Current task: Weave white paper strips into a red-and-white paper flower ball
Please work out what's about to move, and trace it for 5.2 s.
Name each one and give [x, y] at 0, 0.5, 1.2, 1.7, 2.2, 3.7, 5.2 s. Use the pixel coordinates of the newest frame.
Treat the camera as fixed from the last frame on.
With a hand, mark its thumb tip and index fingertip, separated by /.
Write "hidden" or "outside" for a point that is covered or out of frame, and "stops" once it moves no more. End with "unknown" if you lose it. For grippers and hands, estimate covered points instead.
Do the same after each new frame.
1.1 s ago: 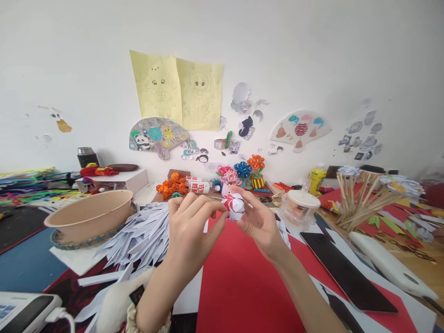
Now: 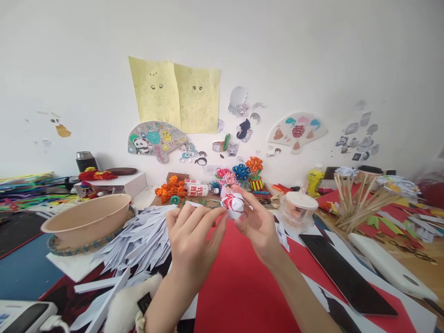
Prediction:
red-and-white woven paper ball: [234, 205] [233, 206] [232, 206] [229, 209] [231, 209] [223, 215] [223, 216]
left hand: [222, 212]/[227, 214] [222, 215]/[230, 218] [217, 210]/[222, 213] [218, 212]/[224, 215] [220, 211]/[223, 217] [221, 208]/[213, 203] [222, 217]/[217, 200]
right hand: [233, 219]/[235, 188] [232, 218]/[234, 188] [239, 216]/[232, 186] [237, 218]/[229, 187] [237, 219]/[226, 188] [224, 225]/[221, 204] [222, 220]/[219, 204]

